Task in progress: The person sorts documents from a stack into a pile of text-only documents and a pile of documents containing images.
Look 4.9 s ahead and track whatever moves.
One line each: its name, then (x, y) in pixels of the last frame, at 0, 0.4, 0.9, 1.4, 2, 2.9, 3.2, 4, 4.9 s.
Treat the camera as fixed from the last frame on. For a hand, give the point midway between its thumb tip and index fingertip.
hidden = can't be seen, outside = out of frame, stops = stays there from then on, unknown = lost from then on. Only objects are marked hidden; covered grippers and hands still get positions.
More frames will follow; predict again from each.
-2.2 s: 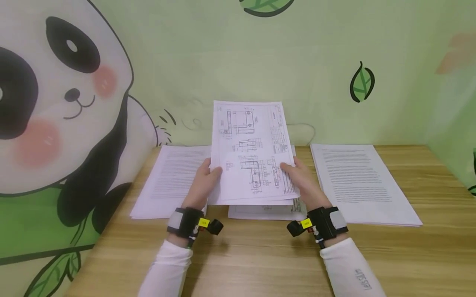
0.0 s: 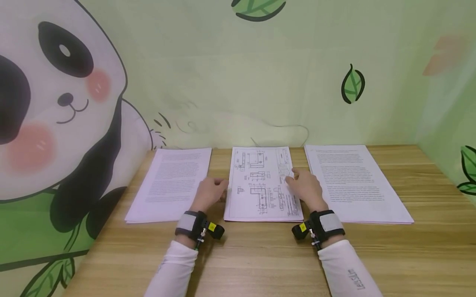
text-only sheet: (174, 183) (174, 183) (174, 183) (174, 183) (177, 182) (198, 173) (203, 160) (253, 147) (325, 149)
left hand: (226, 178) (208, 169) (177, 172) (164, 182) (163, 189) (170, 179) (176, 167) (226, 161) (285, 175)
right hand: (283, 171) (262, 168) (226, 176) (208, 184) (201, 188) (217, 182) (226, 173) (275, 158) (346, 157)

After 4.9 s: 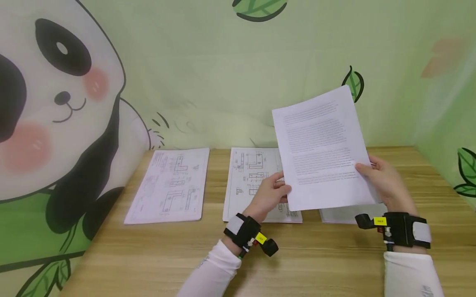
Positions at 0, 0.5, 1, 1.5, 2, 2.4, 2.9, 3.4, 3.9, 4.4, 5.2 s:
text-only sheet: (324, 150) (350, 167) (352, 178) (351, 183) stops
left hand: (284, 176) (312, 193) (314, 200) (314, 203) (314, 202) (308, 191) (264, 169) (203, 163) (173, 171) (161, 182) (157, 186)

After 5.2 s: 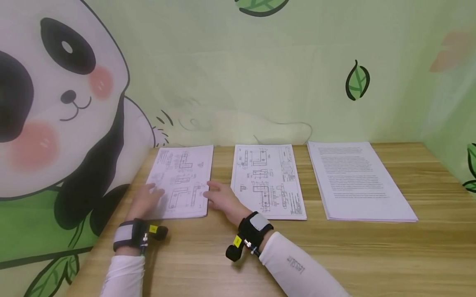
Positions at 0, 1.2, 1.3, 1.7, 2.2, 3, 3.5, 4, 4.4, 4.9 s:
technical drawing sheet: (179, 181) (195, 180) (196, 177) (201, 162) (230, 156) (264, 171) (266, 178) stops
left hand: (161, 183) (173, 179) (173, 178) (175, 171) (205, 164) (234, 176) (234, 181) (234, 184) (225, 174) (193, 163)
right hand: (206, 184) (215, 184) (217, 183) (225, 172) (254, 166) (287, 176) (287, 183) (291, 181) (290, 170) (267, 164)

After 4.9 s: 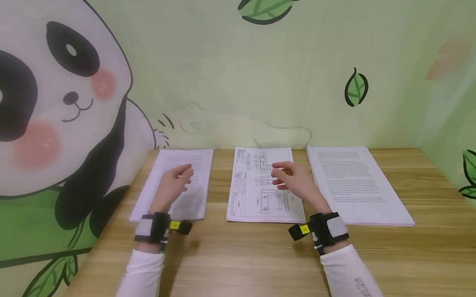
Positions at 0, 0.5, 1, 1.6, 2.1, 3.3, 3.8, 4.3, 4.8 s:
text-only sheet: (176, 183) (176, 183) (176, 183) (181, 184) (189, 184) (216, 156) (254, 147) (285, 145) (321, 154)
left hand: (194, 165) (163, 173) (161, 182) (159, 184) (164, 183) (191, 165) (222, 160) (250, 161) (288, 173)
right hand: (267, 167) (228, 172) (211, 182) (211, 184) (208, 185) (241, 167) (277, 160) (305, 157) (340, 162)

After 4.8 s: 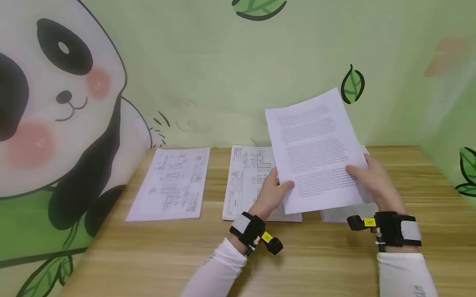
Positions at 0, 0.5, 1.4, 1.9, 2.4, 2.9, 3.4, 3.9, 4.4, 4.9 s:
text-only sheet: (317, 153) (349, 167) (352, 181) stops
left hand: (284, 171) (306, 190) (315, 199) (312, 193) (272, 173) (208, 161) (169, 167) (162, 177) (156, 181) (158, 184)
right hand: (337, 160) (366, 170) (368, 187) (350, 171) (317, 159) (288, 161) (256, 164) (227, 167) (206, 179) (205, 182)

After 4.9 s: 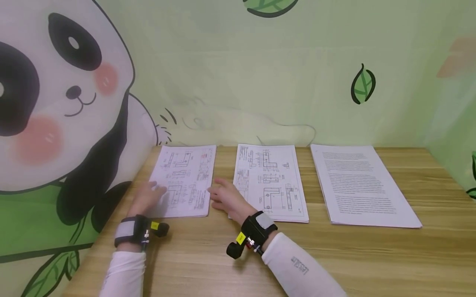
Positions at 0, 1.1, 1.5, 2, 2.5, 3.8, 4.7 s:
technical drawing sheet with red stamp: (181, 180) (186, 179) (199, 178) (203, 167) (225, 159) (269, 181) (269, 182)
left hand: (164, 181) (167, 184) (177, 182) (173, 170) (200, 163) (235, 180) (212, 169)
right hand: (211, 181) (215, 180) (217, 184) (227, 175) (252, 166) (290, 182) (278, 170)

